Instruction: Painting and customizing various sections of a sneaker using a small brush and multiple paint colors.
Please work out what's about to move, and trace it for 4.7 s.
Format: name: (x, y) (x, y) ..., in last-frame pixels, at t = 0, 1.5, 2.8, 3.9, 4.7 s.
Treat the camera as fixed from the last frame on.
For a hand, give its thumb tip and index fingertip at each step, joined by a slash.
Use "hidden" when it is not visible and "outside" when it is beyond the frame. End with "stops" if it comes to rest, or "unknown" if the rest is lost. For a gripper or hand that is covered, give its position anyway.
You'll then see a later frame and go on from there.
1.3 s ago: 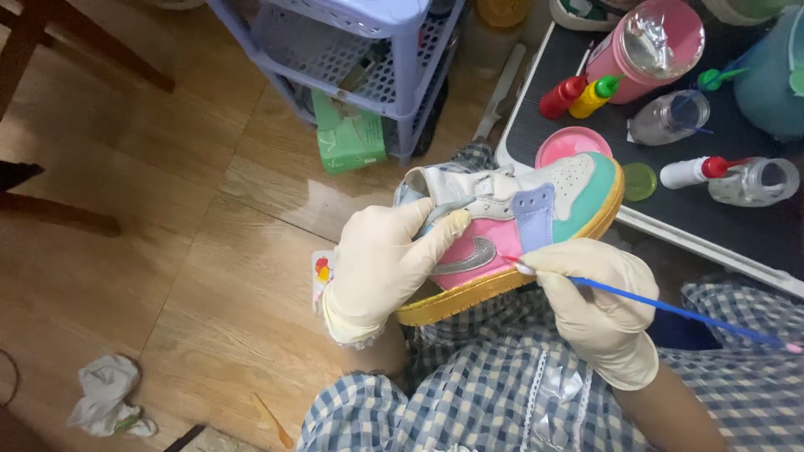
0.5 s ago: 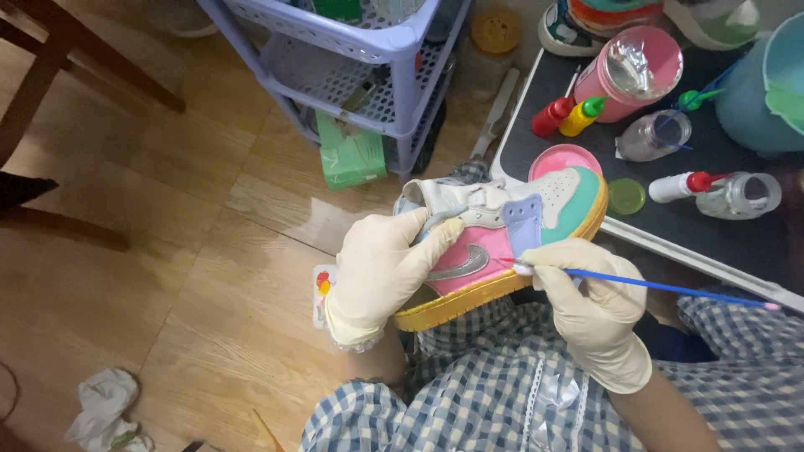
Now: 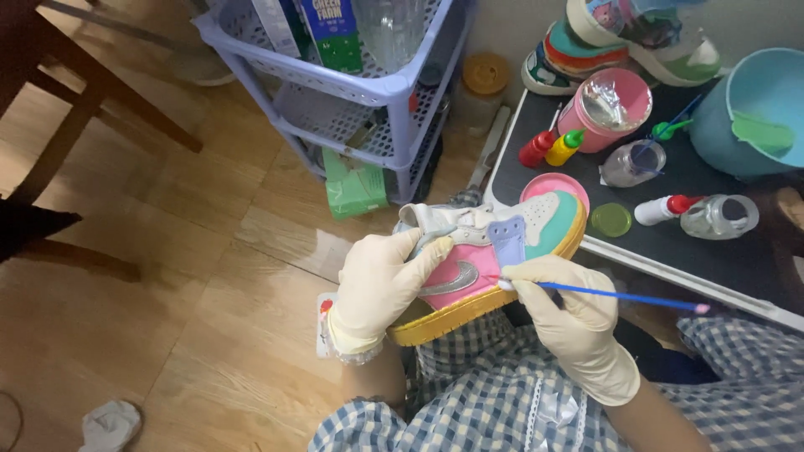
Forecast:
thin blue paintbrush: (595, 293) (618, 322) (594, 313) outside (761, 204)
left hand: (443, 244)/(427, 258) (446, 244)/(426, 260) (445, 241)/(423, 264) (438, 238)/(412, 270) (439, 239)/(425, 235)
right hand: (510, 269)/(508, 271) (529, 269)/(531, 271) (505, 276)/(508, 275) outside (733, 194)/(736, 206)

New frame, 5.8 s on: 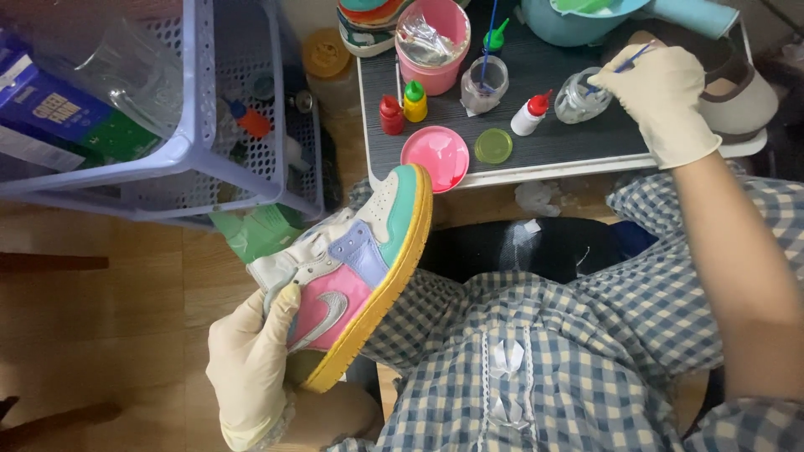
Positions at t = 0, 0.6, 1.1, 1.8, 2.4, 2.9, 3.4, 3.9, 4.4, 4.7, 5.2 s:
thin blue paintbrush: (621, 68) (660, 49) (675, 49) (617, 126) (466, 136) (468, 133) (540, 187) (461, 317) (455, 316) stops
left hand: (295, 288)/(291, 282) (290, 286)/(283, 277) (290, 280)/(283, 276) (291, 282)/(295, 285) (292, 285)/(299, 283) (294, 287)/(301, 292) (298, 286)/(279, 333) (304, 287)/(293, 319) (303, 286)/(295, 314) (301, 286)/(309, 294) (304, 285)/(292, 319)
right hand: (591, 76)/(609, 79) (633, 46)/(649, 49) (650, 44)/(666, 51) (591, 91)/(577, 104) (453, 134)/(454, 134) (456, 129)/(456, 129) (528, 158)/(504, 187) (422, 316)/(416, 301) (415, 315)/(412, 301) stops

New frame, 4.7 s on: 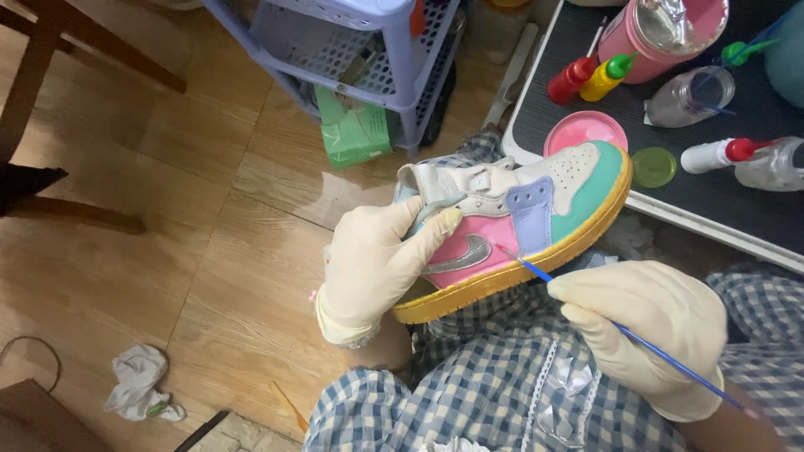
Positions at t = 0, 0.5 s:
left hand: (452, 217)/(437, 226) (452, 217)/(411, 243)

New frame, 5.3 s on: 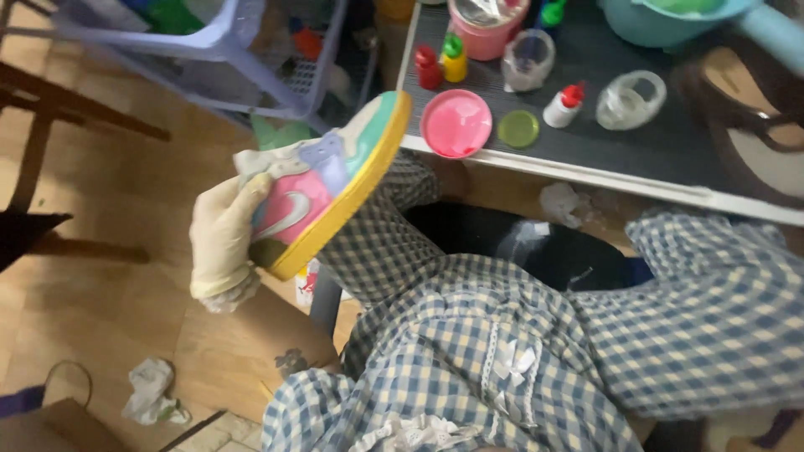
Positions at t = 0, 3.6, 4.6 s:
multicolored sneaker with yellow sole: (322, 185) (299, 194) (292, 195)
left hand: (280, 177)/(276, 188) (248, 181)/(254, 192) (238, 176)/(252, 184)

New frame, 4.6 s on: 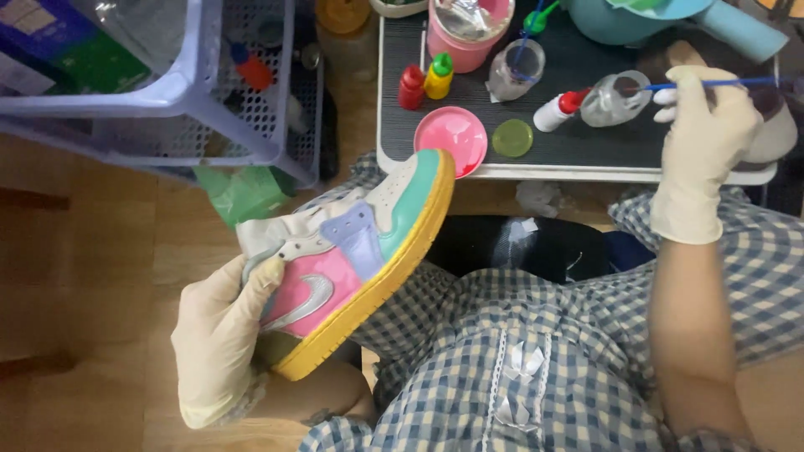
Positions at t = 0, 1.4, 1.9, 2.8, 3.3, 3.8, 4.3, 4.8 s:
thin blue paintbrush: (716, 83) (604, 150) (486, 106) stops
right hand: (682, 73)/(670, 75) (581, 123)/(565, 130) (470, 106)/(464, 103) (463, 108)/(458, 104) (468, 106)/(462, 102) stops

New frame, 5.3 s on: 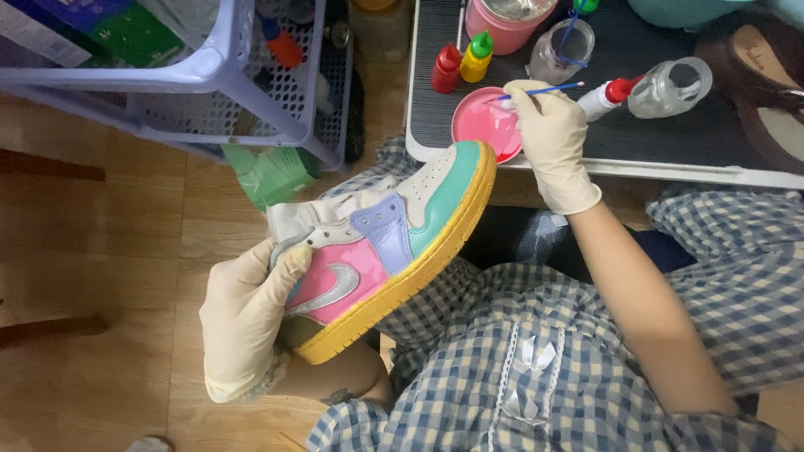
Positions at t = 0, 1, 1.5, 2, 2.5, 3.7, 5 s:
multicolored sneaker with yellow sole: (372, 250) (377, 252) (382, 255) (373, 269) (367, 268) (369, 266) (387, 259)
thin blue paintbrush: (534, 93) (534, 95) (542, 94) (547, 98) (537, 94) (545, 97) (523, 275)
left hand: (305, 247)/(312, 238) (307, 246)/(315, 234) (312, 252)/(315, 254) (306, 253)/(311, 258) (306, 252)/(310, 239) (308, 251)/(312, 240) (347, 262)/(296, 292)
right hand: (516, 92)/(510, 87) (519, 92)/(514, 86) (522, 89)/(519, 85) (523, 93)/(519, 86) (521, 95)/(520, 88) (524, 93)/(522, 86) (480, 273)/(478, 272)

